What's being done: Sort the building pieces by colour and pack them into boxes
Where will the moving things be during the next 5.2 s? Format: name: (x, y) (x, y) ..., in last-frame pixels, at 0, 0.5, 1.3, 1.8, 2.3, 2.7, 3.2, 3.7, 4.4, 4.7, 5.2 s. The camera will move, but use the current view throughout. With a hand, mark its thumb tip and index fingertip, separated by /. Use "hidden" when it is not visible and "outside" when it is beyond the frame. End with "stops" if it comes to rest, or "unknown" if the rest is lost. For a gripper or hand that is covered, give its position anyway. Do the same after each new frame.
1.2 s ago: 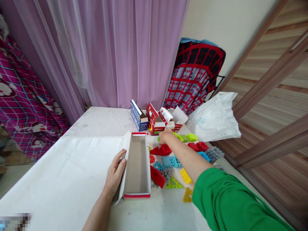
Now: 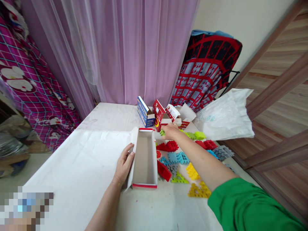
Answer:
stack of olive green pieces: (163, 133) (144, 145) (142, 145) (143, 143) (143, 143) (142, 140) (146, 140) stops
stack of olive green pieces: (192, 136) (192, 136) (192, 136) (192, 136) (192, 136) (192, 136) (192, 136) (192, 136) (189, 136) (190, 134) (193, 125)
right hand: (162, 138)/(162, 132) (147, 151)/(142, 139) (147, 147)/(143, 142) (152, 160)/(150, 157) (151, 156)/(150, 153) (148, 147)/(146, 145) (160, 132)/(157, 132) (195, 138)/(188, 132) (193, 141)/(186, 133) (193, 138)/(187, 131) (192, 131)/(188, 122)

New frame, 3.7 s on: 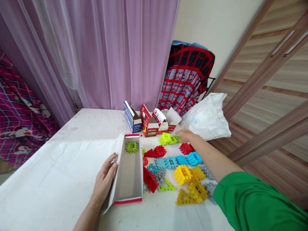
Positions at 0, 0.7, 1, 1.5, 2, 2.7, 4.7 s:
long red and white cardboard box: (129, 169) (129, 169) (129, 169) (129, 169) (129, 169) (130, 170) (136, 170)
stack of olive green pieces: (178, 139) (176, 139) (177, 137) (179, 129) (134, 151) hidden (133, 157)
left hand: (115, 163)/(116, 155) (116, 163)/(116, 156) (116, 163)/(116, 156) (116, 163)/(117, 156) (116, 163)/(117, 155) (116, 162)/(117, 155) (122, 167)/(124, 156)
right hand: (181, 141)/(175, 135) (180, 144)/(174, 136) (180, 142)/(175, 134) (178, 135)/(174, 126) (134, 162)/(135, 150) (129, 171)/(129, 163) (133, 173)/(131, 169)

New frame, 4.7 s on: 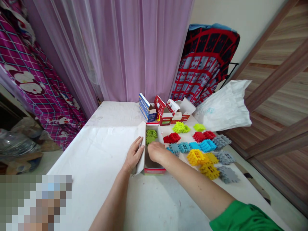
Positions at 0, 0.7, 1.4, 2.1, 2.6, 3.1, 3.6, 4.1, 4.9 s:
stack of lime green pieces: (199, 128) (199, 128) (199, 128) (198, 127) (195, 127) (196, 121) (151, 139) (150, 147) (152, 153)
right hand: (151, 153)/(149, 150) (151, 138)/(153, 132) (150, 138)/(151, 131) (198, 126)/(202, 121) (193, 129)/(195, 127) (192, 124)/(193, 121) (152, 145)/(150, 138) (151, 155)/(152, 143) (150, 158)/(151, 140)

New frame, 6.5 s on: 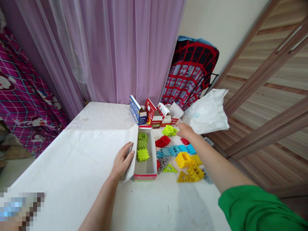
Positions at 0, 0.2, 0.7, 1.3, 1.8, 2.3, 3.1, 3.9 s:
stack of lime green window pieces: (174, 132) (175, 132) (173, 132) (177, 127) (142, 161) (143, 164) (143, 169) (143, 169)
right hand: (176, 133)/(174, 127) (178, 138)/(175, 127) (176, 138)/(172, 132) (180, 133)/(177, 127) (147, 170)/(146, 160) (148, 174)/(145, 162) (150, 149)/(146, 146) (148, 149)/(142, 150)

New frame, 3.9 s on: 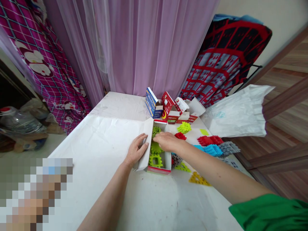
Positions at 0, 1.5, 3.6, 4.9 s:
flat lime green piece: (204, 132) (204, 132) hidden (155, 145)

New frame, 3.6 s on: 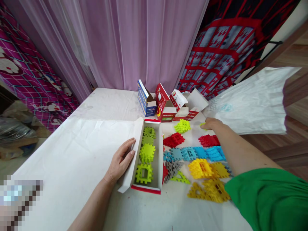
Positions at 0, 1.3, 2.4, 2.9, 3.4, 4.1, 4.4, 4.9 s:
stack of lime green pieces: (182, 126) (182, 126) (181, 124) (180, 125) (156, 129) (147, 140) stops

